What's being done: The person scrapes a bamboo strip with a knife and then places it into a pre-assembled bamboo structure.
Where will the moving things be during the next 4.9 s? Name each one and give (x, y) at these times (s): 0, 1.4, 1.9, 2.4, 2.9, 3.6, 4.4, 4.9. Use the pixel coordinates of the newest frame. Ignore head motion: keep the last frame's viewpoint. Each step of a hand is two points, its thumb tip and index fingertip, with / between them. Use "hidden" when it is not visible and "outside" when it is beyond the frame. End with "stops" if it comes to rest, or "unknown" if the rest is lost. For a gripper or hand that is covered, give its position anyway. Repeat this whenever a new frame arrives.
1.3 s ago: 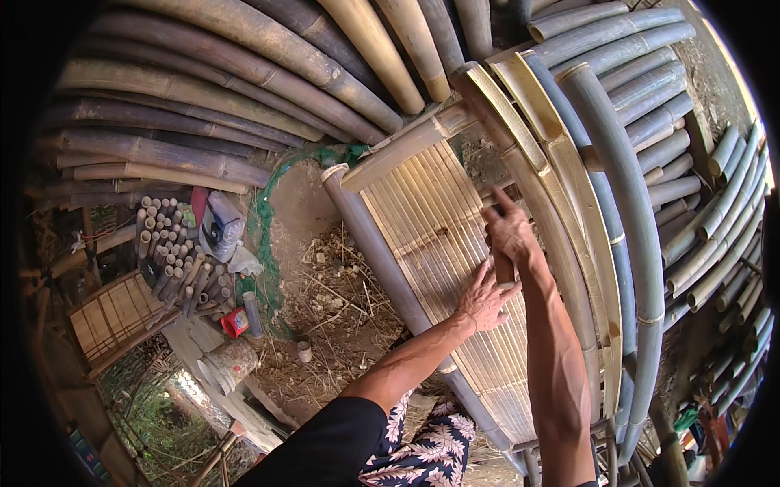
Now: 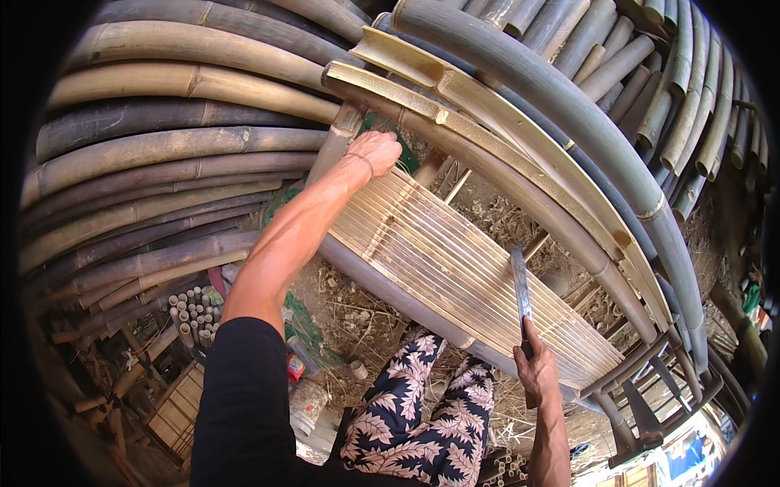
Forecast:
large knife with wooden handle: (524, 310) (520, 308) (522, 308) (513, 348) (596, 415) outside outside outside
long bamboo strip: (469, 131) (469, 131) (469, 131) (530, 177) (555, 360) hidden outside outside
left hand: (390, 153)/(391, 154) (467, 212)/(481, 194) (433, 193)/(430, 192) (546, 199)/(547, 171) (536, 400)/(541, 397) unknown
right hand: (520, 350)/(531, 319) (514, 350)/(525, 318) (517, 348)/(526, 316) (493, 388)/(519, 365) (599, 421)/(600, 396) outside outside outside

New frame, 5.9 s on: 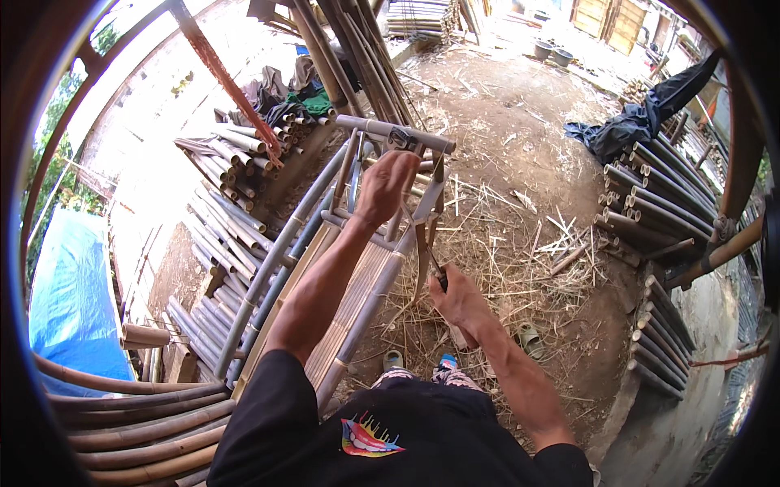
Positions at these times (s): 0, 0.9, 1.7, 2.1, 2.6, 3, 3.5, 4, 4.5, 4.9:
large knife with wooden handle: (433, 262) (453, 288) (449, 302) (463, 292) (457, 329) (447, 333) (445, 344) (452, 346) (488, 363) (410, 149)
long bamboo strip: (420, 231) (445, 243) (440, 231) (456, 249) (448, 247) (423, 267) (415, 293) (470, 271) (329, 249) (410, 182)
long bamboo strip: hidden hidden hidden hidden hidden hidden hidden hidden (376, 244) (335, 270)
left hand: (410, 167)/(417, 169) (453, 212)/(446, 210) (450, 217)/(445, 220) (467, 249)/(462, 251) (458, 247)/(453, 251) (442, 274)/(441, 274) (435, 271)/(432, 269) (473, 269)/(471, 270) (302, 217)/(301, 204) (370, 202)/(362, 202)
right hand: (430, 277)/(440, 280) (448, 295)/(460, 301) (446, 308)/(450, 313) (462, 301)/(468, 298) (455, 333)/(460, 333) (443, 348)/(446, 353) (442, 358)/(448, 362) (460, 356)/(464, 354) (476, 358)/(477, 362) (406, 228)/(400, 216)

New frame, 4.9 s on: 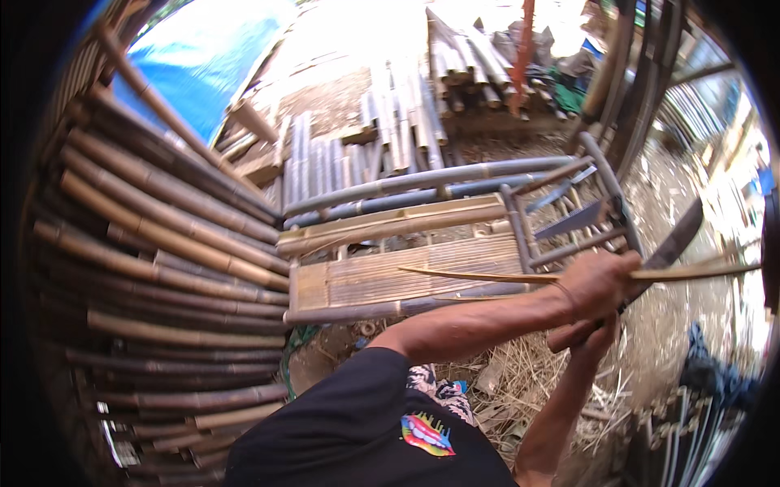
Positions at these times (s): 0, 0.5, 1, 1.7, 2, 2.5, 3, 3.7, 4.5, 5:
large knife with wooden handle: (658, 258) (596, 301) (590, 302) (538, 433) (517, 435) (502, 436) (508, 430) (547, 356) (508, 368) (502, 353)
long bamboo strip: (634, 276) (537, 303) (604, 289) (600, 277) (597, 255) (555, 253) (590, 310) (583, 361) (578, 353) hidden
long bamboo strip: (536, 278) (413, 251) (441, 280) (492, 334) stops
left hand: (627, 276)/(620, 268) (446, 244)/(441, 243) (546, 238)/(549, 227) (610, 286)/(586, 297) (612, 243)/(582, 259) (566, 234)/(542, 254) (603, 287)/(580, 302) (589, 354)/(576, 355) (602, 327)/(587, 333) unknown
right hand: (602, 305)/(600, 286) (581, 294)/(572, 290) (558, 299)/(561, 295) (518, 435)/(523, 434) (499, 437)/(504, 436) (481, 438)/(486, 438) (491, 432)/(494, 435) (528, 377)/(525, 384) (495, 382)/(494, 386) (493, 362)/(490, 367)

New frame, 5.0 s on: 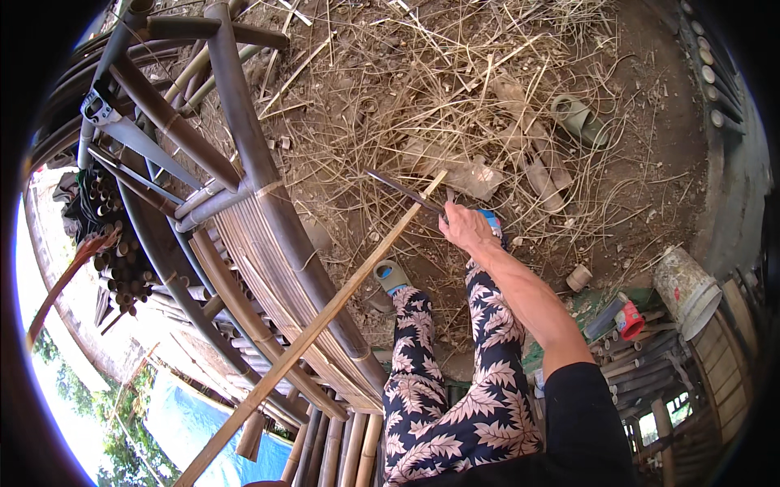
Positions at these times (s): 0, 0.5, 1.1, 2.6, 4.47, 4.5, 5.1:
large knife with wooden handle: (417, 197) (461, 182) (491, 278) outside hidden hidden hidden
long bamboo strip: hidden hidden (311, 469) outside hidden hidden hidden
right hand: (435, 219)/(447, 220) (473, 214)/(479, 210) (397, 334)/(413, 326) outside unknown

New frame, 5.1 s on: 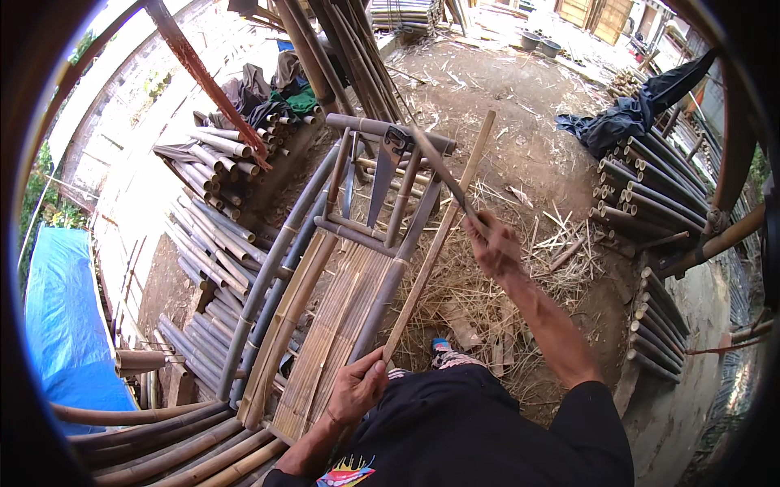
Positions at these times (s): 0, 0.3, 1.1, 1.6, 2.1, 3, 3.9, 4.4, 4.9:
large knife with wooden handle: (452, 185) (480, 169) (372, 276) (390, 263) (481, 157) (441, 183) (521, 192) (449, 221) (421, 180)
long bamboo strip: (417, 292) (418, 298) (390, 260) (397, 282) (421, 310) (428, 285) (336, 245) (374, 275) (420, 245)
left hand: (381, 361)/(389, 347) (368, 390)/(377, 376) (370, 291)/(386, 280) (369, 340)/(385, 323) (369, 391)/(389, 377) (401, 344)/(410, 330) (319, 335)/(319, 330) (389, 279)/(396, 276) (391, 318)/(401, 317)
right hand: (464, 226)/(473, 234) (490, 197)/(497, 210) (398, 290)/(419, 267) (423, 258)/(442, 249) (500, 181)/(513, 190) (463, 223)/(478, 226) (511, 193)/(508, 206) (428, 221)/(425, 233) (439, 210)/(455, 221)

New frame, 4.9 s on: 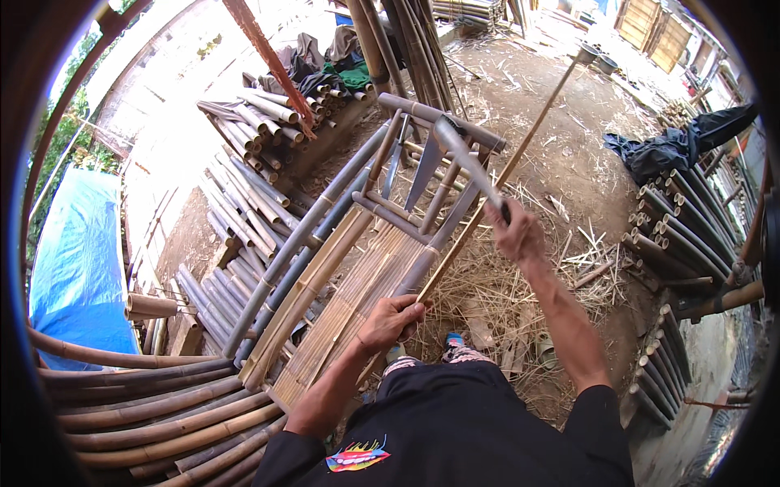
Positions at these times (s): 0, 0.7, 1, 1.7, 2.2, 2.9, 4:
large knife with wooden handle: (475, 173) (498, 196) (431, 269) (537, 194) (431, 265) (472, 209) (518, 161)
long bamboo strip: (463, 237) (462, 261) (451, 246) (484, 251) (442, 237) (456, 245) (469, 255)
left hand: (421, 305)/(431, 305) (393, 356)/(400, 357) (412, 320)/(423, 320) (413, 352)/(417, 344) (426, 283)/(433, 284) (401, 331)/(404, 323) (384, 341)/(407, 341)
right hand: (489, 206)/(501, 220) (506, 230)/(520, 238) (451, 289)/(473, 279) (513, 203)/(507, 207) (447, 286)/(469, 278) (495, 238)/(511, 239) (529, 207)/(536, 212)

